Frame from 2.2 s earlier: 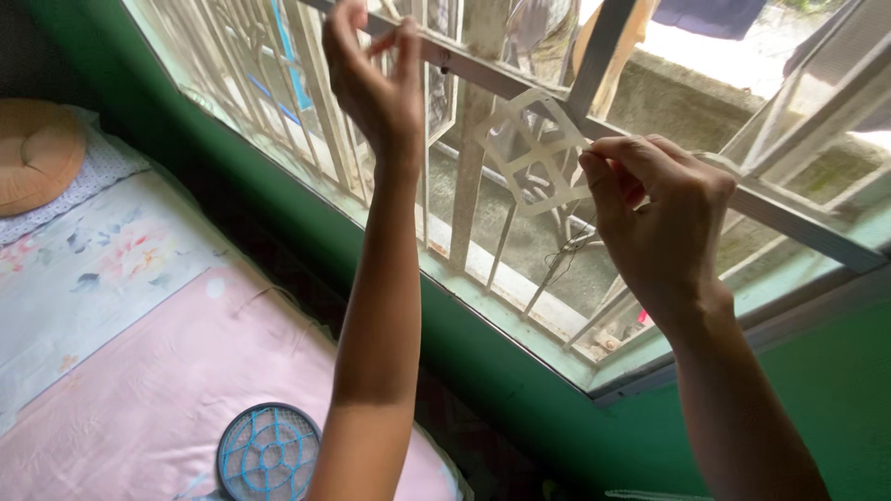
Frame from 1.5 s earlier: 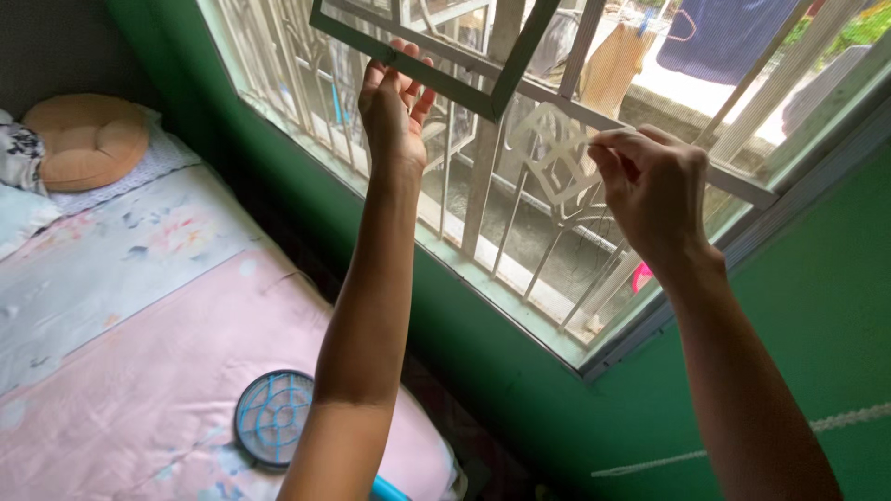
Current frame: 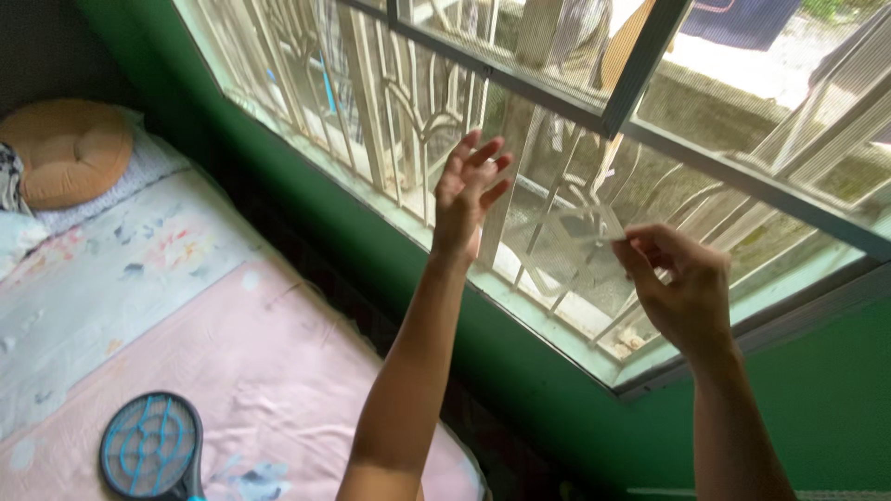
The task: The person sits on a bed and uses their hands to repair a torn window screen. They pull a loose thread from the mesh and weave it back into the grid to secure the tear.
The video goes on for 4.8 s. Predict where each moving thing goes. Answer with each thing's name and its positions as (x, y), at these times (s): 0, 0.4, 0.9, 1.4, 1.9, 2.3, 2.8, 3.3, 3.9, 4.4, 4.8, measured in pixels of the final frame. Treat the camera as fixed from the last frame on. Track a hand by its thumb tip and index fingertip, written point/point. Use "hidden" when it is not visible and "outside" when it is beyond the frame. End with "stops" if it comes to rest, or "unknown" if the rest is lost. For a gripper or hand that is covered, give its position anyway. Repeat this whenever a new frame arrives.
square mesh patch with white lattice: (575, 255) (580, 125) (575, 60) (632, 188) (636, 226) (606, 243) (599, 243) (607, 243) (630, 226) (494, 271) (339, 460)
hinged metal-framed screen panel: (529, 39) outside outside hidden hidden hidden hidden hidden hidden hidden hidden
needle with dark thread: (611, 239) (616, 152) (624, 15) (668, 141) (683, 209) (663, 230) (656, 234) (656, 235) (673, 224) (548, 237) (483, 223)
left hand: (487, 176)/(475, 142) (449, 59)/outside outside unknown
right hand: (621, 243)/(621, 242) (631, 115)/(633, 95) (632, 19)/(635, 13) (676, 149)/(676, 143) (686, 216)/(693, 213) (667, 239)/(674, 233) (661, 244)/(666, 238) (665, 244)/(667, 239) (681, 233)/(678, 232) (560, 236)/(569, 222) (493, 227)/(489, 221)

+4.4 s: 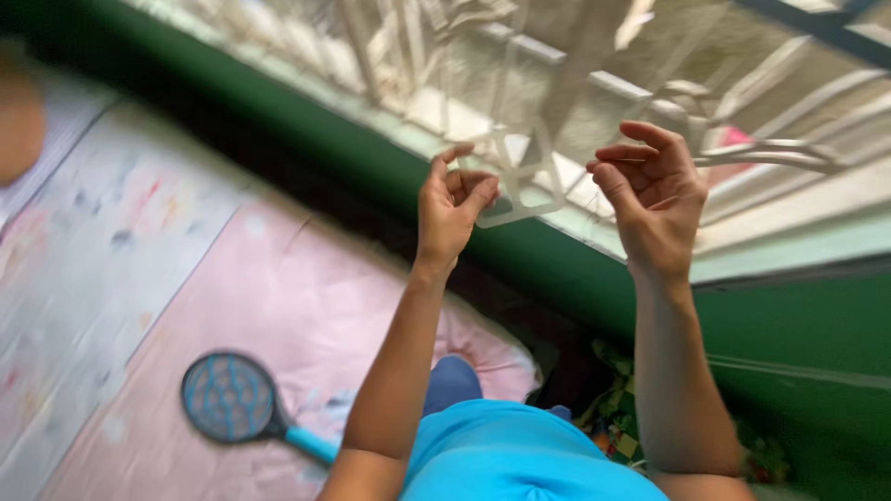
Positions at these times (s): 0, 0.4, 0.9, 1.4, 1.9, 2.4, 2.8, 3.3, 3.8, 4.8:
square mesh patch with white lattice: (512, 174) (386, 352) (395, 349) (404, 345) (404, 345) (404, 345) (404, 345) hidden hidden hidden
needle with dark thread: (588, 170) (496, 150) (530, 99) (789, 150) outside (836, 149) (808, 129) (797, 130) (798, 120) (838, 145)
left hand: (489, 187)/(472, 157) (381, 348)/(361, 340) (489, 191)/(491, 155) (496, 149)/(500, 148) (475, 181)/(479, 181) (823, 89)/outside (798, 78)/(822, 63) (802, 83)/(815, 57) (821, 84)/(829, 66) unknown
right hand: (604, 169)/(618, 144) (510, 155)/(504, 145) (550, 111)/(545, 97) (887, 138)/(887, 125) outside (839, 161)/(842, 152) (810, 133)/(812, 125) (794, 136)/(798, 130) (795, 132)/(802, 125) (827, 153)/(823, 155)

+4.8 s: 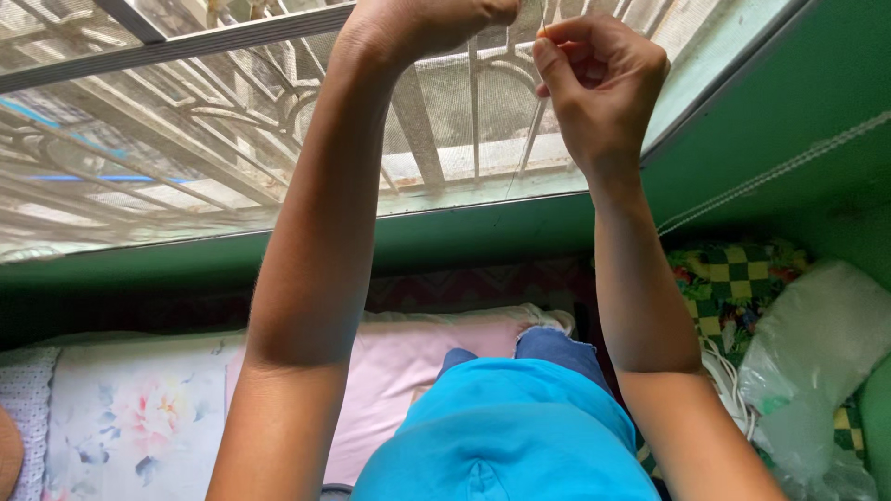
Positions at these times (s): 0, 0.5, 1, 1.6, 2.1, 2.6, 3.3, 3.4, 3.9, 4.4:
needle with dark thread: (542, 25) (541, 25) (572, 5) outside outside outside hidden hidden hidden hidden
right hand: (540, 36)/(541, 39) (540, 34)/(542, 37) (580, 4)/(579, 11) outside outside outside unknown

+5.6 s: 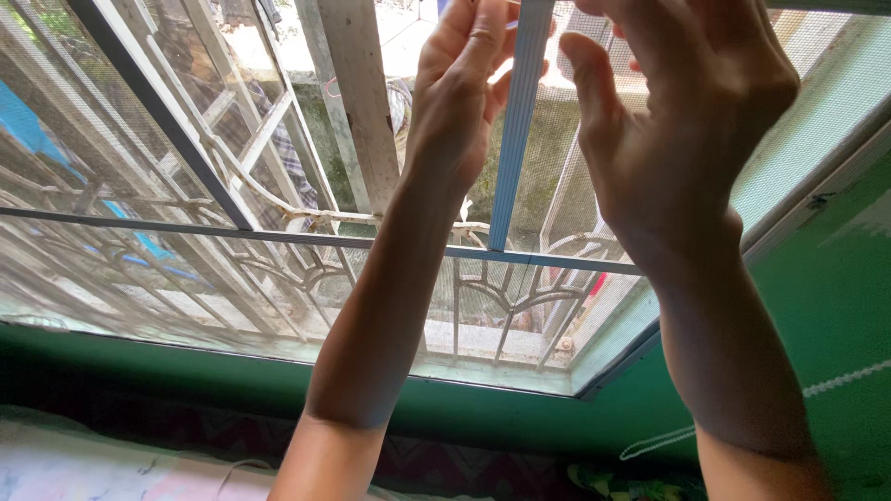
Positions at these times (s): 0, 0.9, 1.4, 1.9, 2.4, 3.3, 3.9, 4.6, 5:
needle with dark thread: (515, 22) (493, 67) (510, 48) (561, 98) (570, 128) (611, 274) (562, 63) (517, 66) (561, 92)
left hand: (492, 15)/(520, 5) (480, 87)/(487, 74) (547, 89)/(524, 83) (554, 104)/(555, 87) (528, 100)/(519, 110) (578, 207)/(588, 186) (542, 58)/(542, 59) (489, 65)/(497, 48) (536, 75)/(543, 67)
right hand: (589, 38)/(584, 16) (510, 235)/(507, 245) (549, 359)/(552, 355) (588, 320)/(577, 319) (587, 325)/(575, 329) (525, 376)/(521, 368) (545, 230)/(541, 228) (408, 452)/(404, 457) (565, 180)/(563, 169)

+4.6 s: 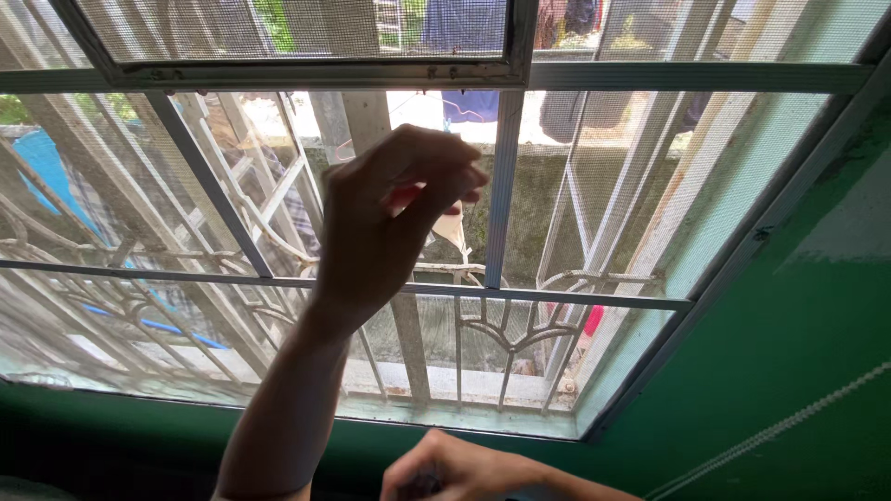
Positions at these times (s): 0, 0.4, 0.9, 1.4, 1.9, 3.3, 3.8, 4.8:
needle with dark thread: (483, 170) (527, 179) stops
left hand: (462, 170)/(467, 157) (506, 167)/(511, 160) (507, 163)/(493, 135) (508, 168)/(488, 148) (509, 166)/(491, 150) (508, 169)/(493, 159) stops
right hand: outside (536, 250)/(533, 241) (531, 206)/(536, 187) (530, 199)/(535, 185) stops

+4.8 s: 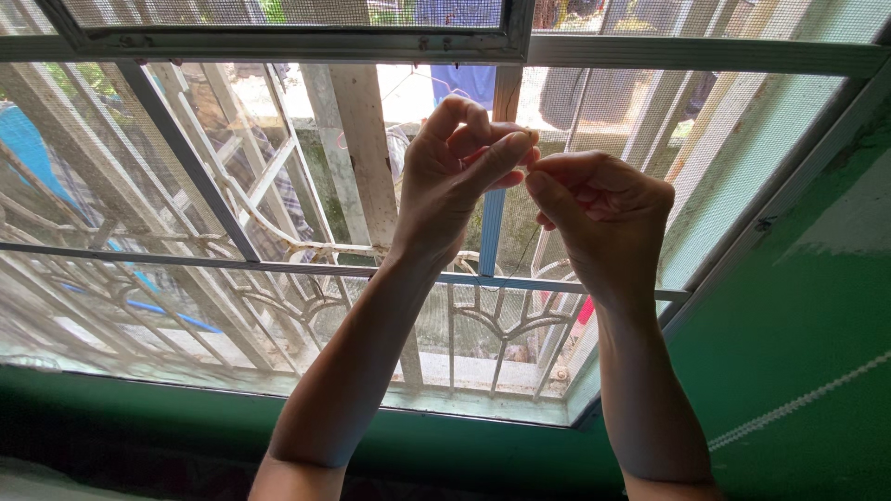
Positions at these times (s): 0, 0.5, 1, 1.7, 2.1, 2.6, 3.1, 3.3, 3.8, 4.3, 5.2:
needle with dark thread: (530, 154) (531, 155) (532, 155) (531, 155) (530, 152) (527, 155) (526, 155) (533, 166) (722, 185) (713, 180) (531, 268)
left hand: (514, 146)/(495, 141) (514, 145)/(498, 137) (514, 148)/(498, 140) (516, 144)/(489, 141) (512, 145)/(490, 146) (511, 155)/(494, 162) (507, 172)/(497, 183) (519, 183)/(510, 188) (569, 249)/(565, 204) (598, 222)/(584, 186) (444, 167)/(439, 158)
right hand: (538, 180)/(541, 166) (539, 181)/(542, 166) (540, 181)/(543, 167) (537, 184)/(540, 175) (535, 185)/(539, 174) (534, 188)/(537, 176) (535, 185)/(537, 161) (541, 181)/(539, 159) (839, 238)/(825, 235) outside (664, 330)/(649, 333)

